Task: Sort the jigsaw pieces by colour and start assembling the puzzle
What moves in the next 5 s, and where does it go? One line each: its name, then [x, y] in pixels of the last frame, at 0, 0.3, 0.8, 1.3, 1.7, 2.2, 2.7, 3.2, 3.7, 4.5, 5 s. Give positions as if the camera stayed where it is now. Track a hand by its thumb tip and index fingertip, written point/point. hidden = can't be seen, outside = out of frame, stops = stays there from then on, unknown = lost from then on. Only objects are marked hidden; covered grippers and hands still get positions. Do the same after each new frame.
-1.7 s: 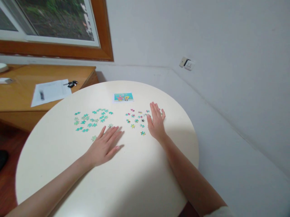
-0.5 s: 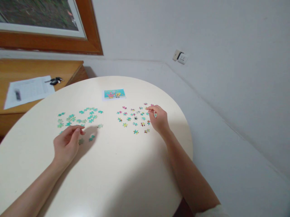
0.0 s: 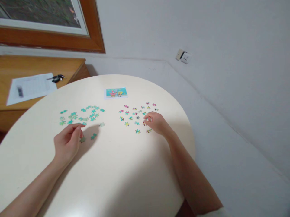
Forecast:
left hand: [81, 128]/[84, 128] [81, 128]/[84, 128] [81, 128]/[84, 128] [81, 128]/[85, 127] [81, 127]/[85, 127] [78, 126]/[81, 128] [78, 126]/[80, 126] [77, 127]/[71, 126] [80, 128]/[72, 127] [75, 126]/[81, 126] [76, 126]/[81, 126]
right hand: [146, 122]/[145, 121] [146, 125]/[145, 123] [147, 125]/[146, 124] [145, 124]/[144, 124] [145, 124]/[145, 124] [154, 109]/[154, 102] [153, 110]/[154, 102] [160, 108]/[160, 103] [168, 106]/[165, 106] [164, 110]/[160, 109] [162, 112]/[156, 113]

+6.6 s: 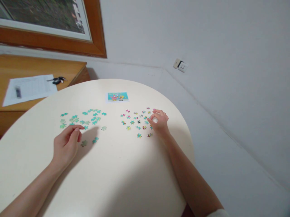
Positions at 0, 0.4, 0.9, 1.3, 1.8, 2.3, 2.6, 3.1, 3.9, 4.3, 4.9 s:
left hand: [78, 129]/[83, 130] [79, 129]/[83, 130] [78, 130]/[83, 130] [78, 130]/[83, 130] [78, 129]/[83, 129] [79, 130]/[83, 129] [78, 130]/[83, 130] [79, 129]/[84, 130] [79, 129]/[83, 130] [85, 131]/[82, 131] [84, 133]/[79, 137]

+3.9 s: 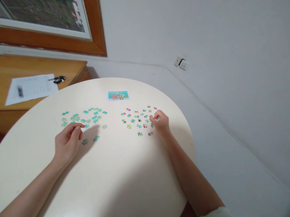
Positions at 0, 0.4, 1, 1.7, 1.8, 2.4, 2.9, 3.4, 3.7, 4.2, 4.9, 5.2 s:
left hand: [80, 127]/[84, 128] [86, 129]/[83, 130] [85, 132]/[80, 135] [84, 132]/[83, 133] [84, 132]/[83, 133] [84, 132]/[83, 133] [83, 132]/[84, 133] [86, 132]/[88, 132] [102, 131]/[104, 128] [122, 122]/[121, 119] [123, 122]/[123, 119] [123, 122]/[124, 120]
right hand: [151, 117]/[156, 120] [148, 116]/[157, 121] [149, 117]/[149, 116] [143, 119]/[143, 114] [143, 119]/[143, 115] [148, 116]/[148, 108] [147, 117]/[146, 111] [148, 116]/[148, 111] [148, 115]/[148, 109] [149, 115]/[148, 109] [148, 116]/[147, 111] [150, 112]/[148, 111]

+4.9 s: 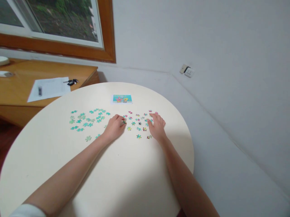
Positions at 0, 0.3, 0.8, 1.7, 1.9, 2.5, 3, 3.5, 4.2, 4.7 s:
pale teal and pink jigsaw piece: [145, 115] [145, 115] [146, 114] [142, 115] [131, 118] [124, 117] [123, 117] [123, 118] [121, 130] [112, 154]
teal jigsaw piece with dark patch: [124, 122] [124, 122] [124, 122] [124, 122] [125, 123] [127, 123] [129, 123] [129, 123] [132, 129] [118, 146]
left hand: [124, 124]/[125, 121] [125, 124]/[126, 122] [125, 123]/[127, 123] [127, 124]/[129, 120] [127, 122]/[129, 121] [124, 118]/[124, 121] [122, 116]/[122, 119] [121, 116]/[122, 119] [120, 128]/[121, 130] [110, 151]/[110, 156]
right hand: [149, 120]/[149, 115] [152, 116]/[149, 115] [147, 115]/[146, 113] [142, 115]/[143, 115] [133, 119]/[133, 118] [125, 119]/[126, 118] [129, 125]/[130, 124] [129, 124]/[130, 123] [131, 130]/[132, 127] [117, 148]/[119, 148]

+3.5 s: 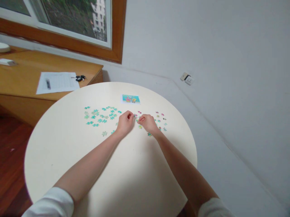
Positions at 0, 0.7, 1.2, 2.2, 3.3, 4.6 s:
pale teal and pink jigsaw piece: [135, 116] [133, 128] [126, 147] [127, 151] [126, 152] [127, 154]
teal jigsaw piece with dark patch: [138, 122] [143, 127] [131, 142] [130, 148] [129, 149] [129, 151]
left hand: [133, 115]/[133, 118] [132, 125]/[131, 128] [124, 146]/[123, 151] [124, 148]/[122, 149] [123, 148]/[123, 149] [120, 152]/[127, 148]
right hand: [138, 122]/[139, 122] [142, 128]/[143, 126] [131, 144]/[133, 143] [131, 147]/[131, 150] [131, 147]/[131, 148] [156, 134]/[155, 130]

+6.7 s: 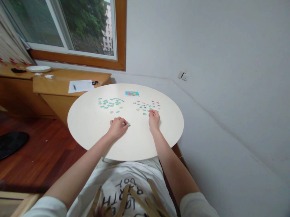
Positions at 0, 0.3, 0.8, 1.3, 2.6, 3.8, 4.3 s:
yellow-green jigsaw piece: [138, 110] [138, 110] [136, 111] hidden [137, 115] stops
right hand: [150, 113]/[149, 111] [142, 116]/[139, 112] [138, 115]/[135, 114] unknown

